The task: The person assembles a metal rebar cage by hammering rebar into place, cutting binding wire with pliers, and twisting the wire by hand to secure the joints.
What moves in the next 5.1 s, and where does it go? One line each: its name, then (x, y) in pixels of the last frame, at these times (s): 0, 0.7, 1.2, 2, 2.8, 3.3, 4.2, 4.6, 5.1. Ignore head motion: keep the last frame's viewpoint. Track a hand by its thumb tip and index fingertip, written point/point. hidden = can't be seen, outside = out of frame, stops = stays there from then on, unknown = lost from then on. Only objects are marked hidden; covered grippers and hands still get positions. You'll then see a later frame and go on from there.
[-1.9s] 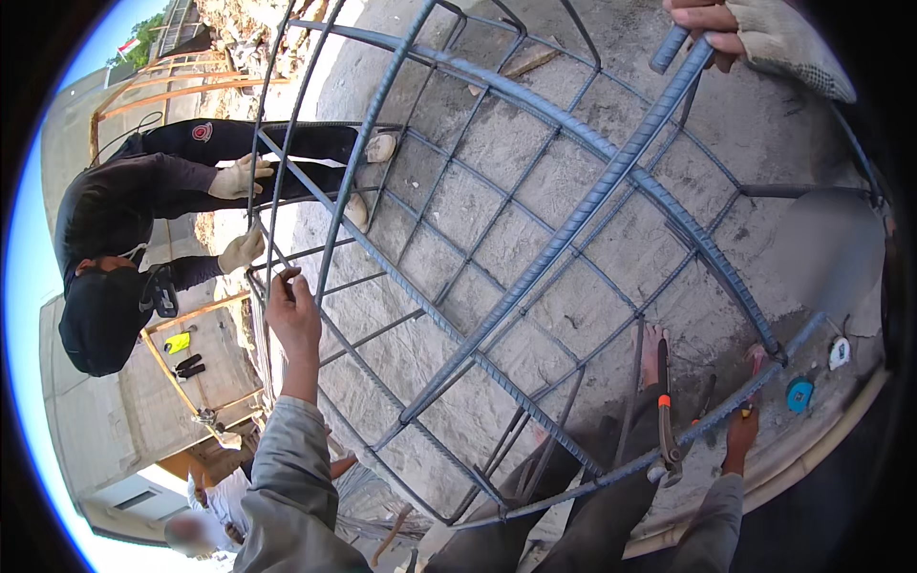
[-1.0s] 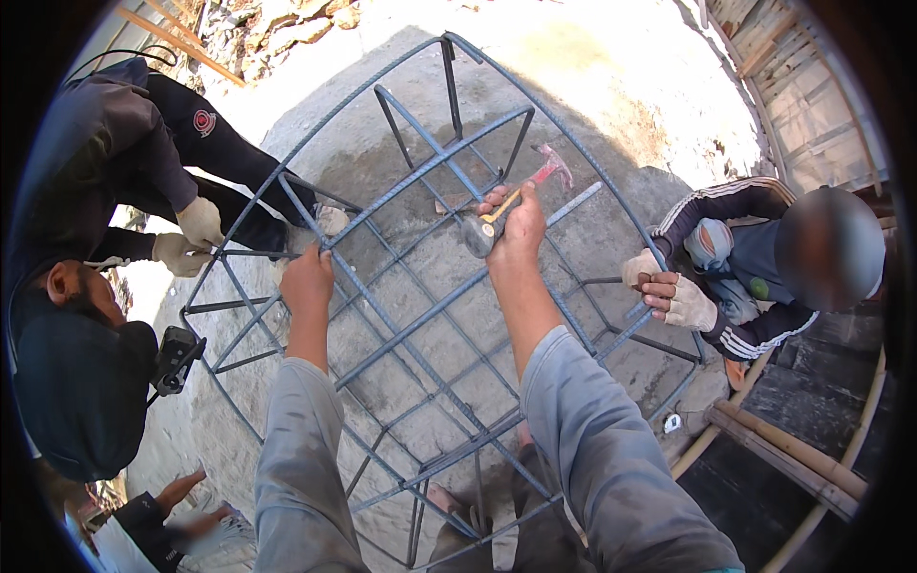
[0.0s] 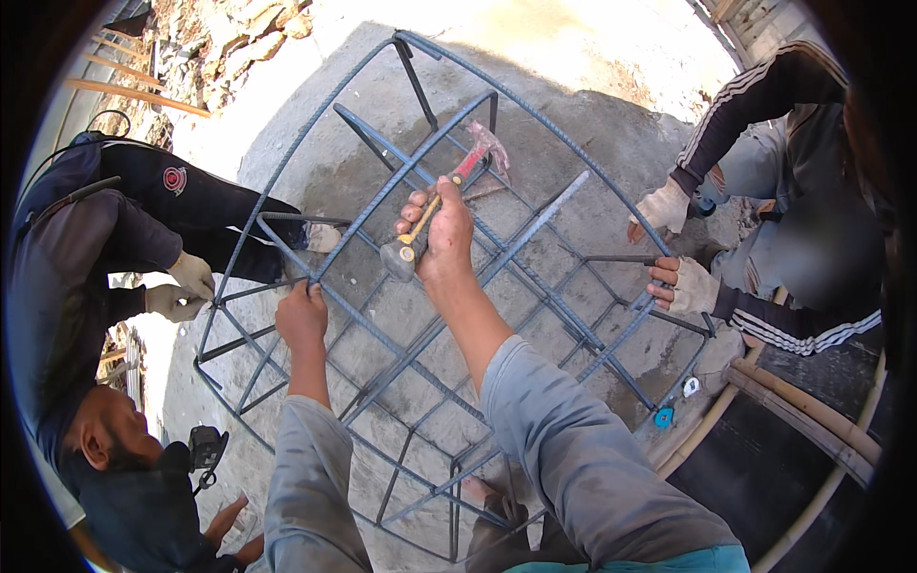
claw hammer with red neck and yellow-black grip: (449, 189) (431, 225) (429, 225) (504, 410) (488, 184) (494, 214) (615, 380) (535, 249) (532, 239)
left hand: (316, 287)/(306, 285) (313, 286)/(304, 283) (310, 283)/(300, 281) (316, 287)/(306, 286) (302, 299)/(295, 304) (305, 297)/(298, 301) (423, 506)/(419, 501) (528, 450)/(520, 440) (582, 328)/(586, 309)
right hand: (454, 180)/(441, 192) (411, 219)/(406, 236) (422, 222)/(414, 240) (490, 429)/(492, 427) (489, 183)/(479, 192) (486, 215)/(480, 225) (621, 416)/(626, 384) (543, 264)/(536, 232) (532, 262)/(524, 223)

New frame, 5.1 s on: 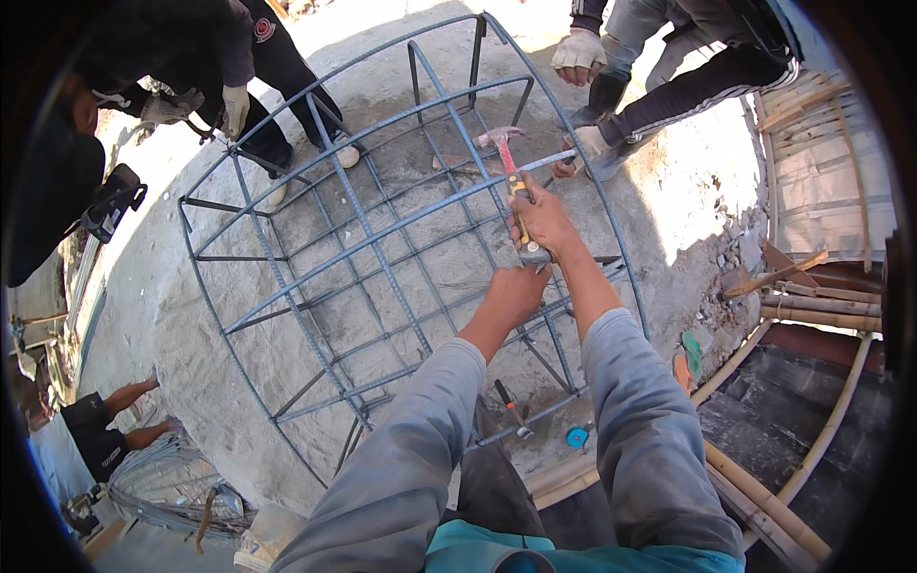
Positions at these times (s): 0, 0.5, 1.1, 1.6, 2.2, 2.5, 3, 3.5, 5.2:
claw hammer with red neck and yellow-black grip: (517, 188) (534, 172) (525, 194) (619, 408) (624, 405) (595, 438) (352, 250) (361, 228) (589, 450)
left hand: (532, 286)/(541, 272) (519, 284)/(525, 270) (510, 290)/(515, 280) (503, 275)/(518, 268) (504, 281)/(521, 271) (508, 317)/(519, 302) (427, 393)/(411, 369) (452, 370)/(439, 352) (347, 495)/(345, 488)
right hand: (511, 201)/(515, 177) (519, 185)/(530, 163) (520, 212)/(534, 185) (609, 429)/(626, 406) (613, 429)/(630, 404) (580, 470)/(596, 441) (407, 273)/(357, 251) (412, 239)/(366, 221) (593, 443)/(588, 438)

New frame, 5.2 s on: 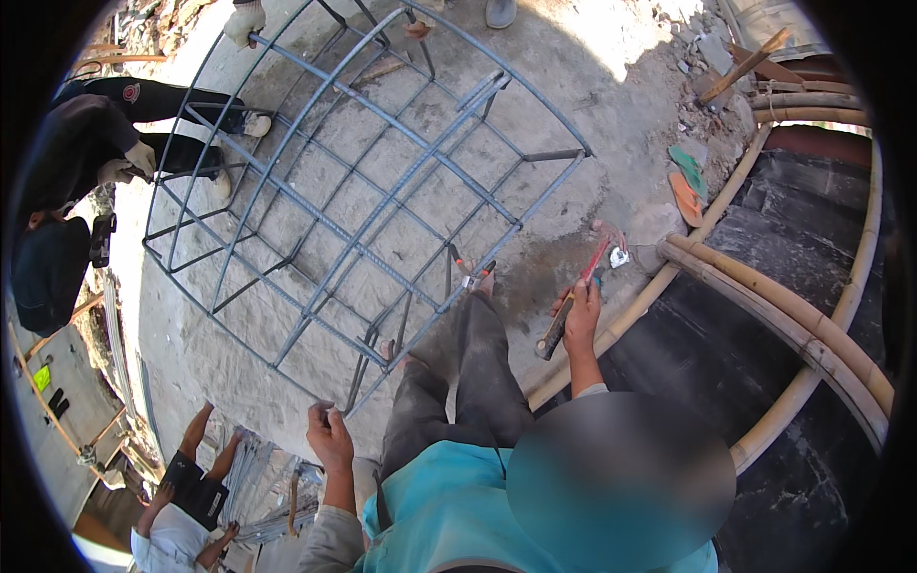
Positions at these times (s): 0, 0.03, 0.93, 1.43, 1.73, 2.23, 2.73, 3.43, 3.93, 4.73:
claw hammer with red neck and yellow-black grip: (579, 289) (578, 290) (494, 248) (509, 272) (583, 282) (593, 245) stops
thin piece of binding wire: hidden hidden hidden hidden hidden (309, 340) (586, 334) (644, 209) (584, 155) (509, 45)
left hand: (331, 405)/(329, 399) (333, 394)/(327, 386) (351, 268)/(340, 271) (350, 267)/(341, 263) (339, 270)/(332, 264) (311, 336)/(324, 338) (563, 302)/(584, 301) (598, 182)/(620, 176) (527, 158)/(545, 152) (507, 112)/(492, 122)
right hand: (579, 281)/(573, 277) (580, 279)/(573, 274) (481, 228)/(468, 230) (504, 261)/(489, 261) (570, 278)/(573, 275) (588, 251)/(600, 243) (601, 374)/(600, 344) (676, 222)/(656, 220) (622, 140)/(604, 144) (536, 28)/(526, 33)

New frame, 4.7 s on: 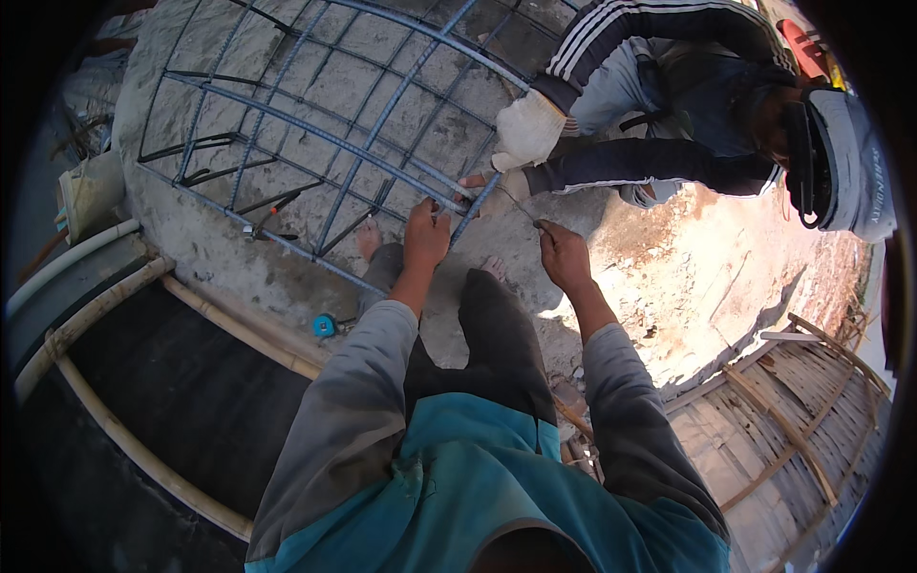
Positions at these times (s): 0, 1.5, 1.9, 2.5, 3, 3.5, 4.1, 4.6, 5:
thin piece of binding wire: (520, 208) (448, 223) (471, 236) (480, 227) (476, 233) (485, 226) (468, 219) (482, 225) (486, 223)
left hand: (444, 215)/(433, 200) (420, 235)/(419, 237) (466, 249)/(472, 259) (503, 232)/(512, 232) (462, 248)/(474, 248) (480, 227)/(489, 242) (486, 232)/(500, 228) (333, 253)/(330, 244) (273, 232)/(270, 226)
right hand: (546, 235)/(540, 224) (490, 206)/(489, 202) (488, 218)/(488, 221) (486, 235)/(489, 228) (479, 228)/(489, 242) (488, 240)/(495, 232) (478, 226)/(485, 226) (489, 220)/(488, 237) (495, 236)/(506, 231)

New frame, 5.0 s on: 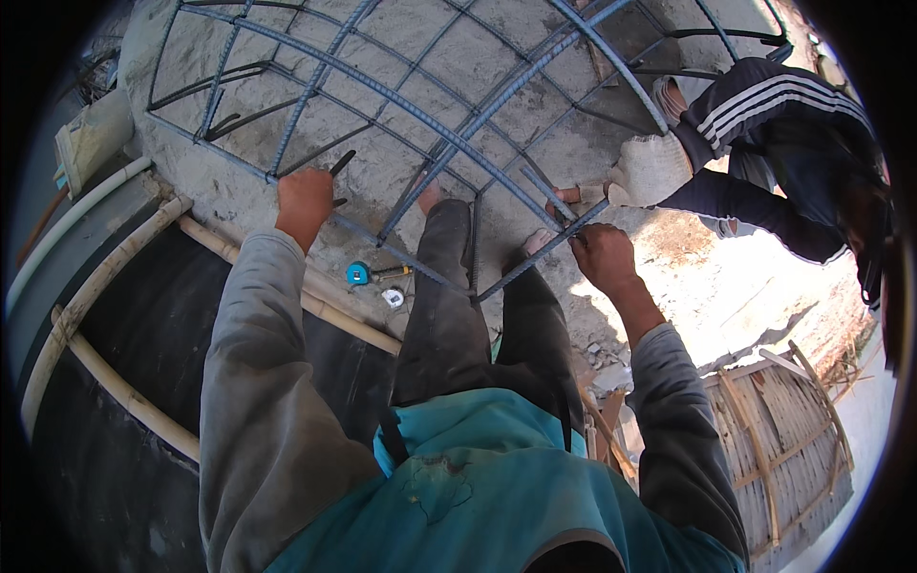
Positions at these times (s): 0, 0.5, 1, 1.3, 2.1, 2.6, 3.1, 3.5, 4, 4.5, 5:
pliers with black and orange handles: (335, 178) (340, 285) (559, 303) (585, 265) (571, 296) (585, 287) (631, 236) (627, 236) (631, 230) (606, 286) (623, 272)
left hand: (323, 196)/(319, 187) (300, 305)/(302, 297) (556, 284)/(559, 292) (558, 252)/(571, 267) (586, 272)/(572, 281) (552, 308)/(548, 287) (538, 207)/(549, 195) (546, 205)/(547, 203) (553, 212)/(562, 199) (622, 269)/(617, 281) (619, 237)/(629, 250)
right hand: (574, 246)/(584, 242) (452, 330)/(461, 271) (572, 339)/(573, 342) (620, 292)/(626, 289) (572, 338)/(562, 331) (585, 343)/(581, 337) (693, 260)/(673, 251) (677, 260)/(670, 249) (684, 244)/(668, 212) (622, 349)/(643, 316) (662, 320)/(669, 293)

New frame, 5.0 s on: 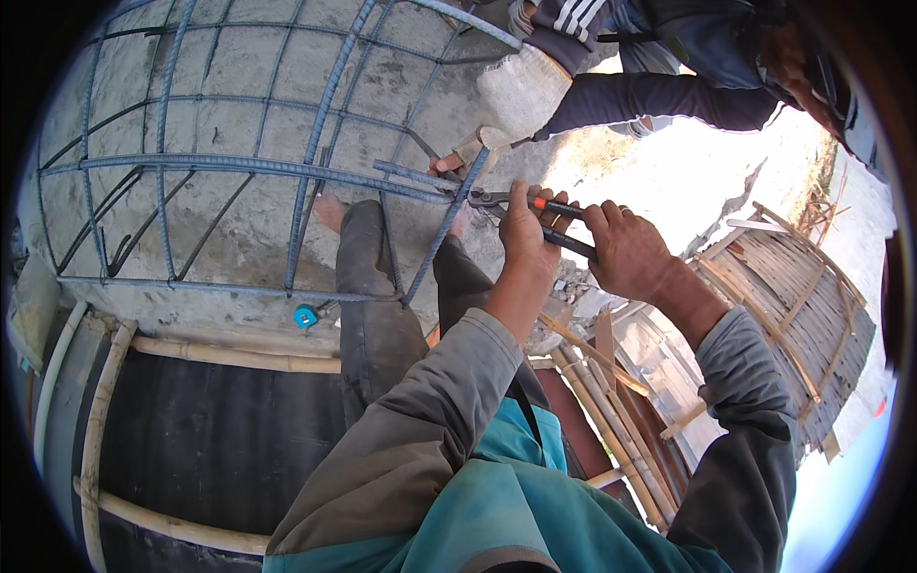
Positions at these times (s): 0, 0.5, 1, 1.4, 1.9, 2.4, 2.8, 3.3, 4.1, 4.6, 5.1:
pliers with black and orange handles: (536, 218) (532, 242) (536, 228) (492, 267) (501, 259) (531, 185) (509, 252) (532, 254) (523, 305) (556, 366) (484, 263)
left hand: (518, 185)/(535, 192) (501, 209)/(527, 211) (502, 194)/(527, 198) (499, 233)/(501, 247) (509, 229)/(511, 237) (506, 160)/(523, 172) (505, 212)/(509, 231) (518, 203)/(524, 218) (487, 278)/(504, 270) (519, 351)/(547, 333) (443, 382)/(433, 360)
right hand: (597, 252)/(594, 221) (577, 273)/(572, 269) (587, 253)/(569, 245) (495, 333)/(491, 314) (523, 311)/(515, 294) (588, 203)/(574, 186) (536, 302)/(524, 300) (555, 286)/(555, 274) (554, 337)/(538, 301) (567, 362)/(558, 356) (487, 287)/(472, 284)

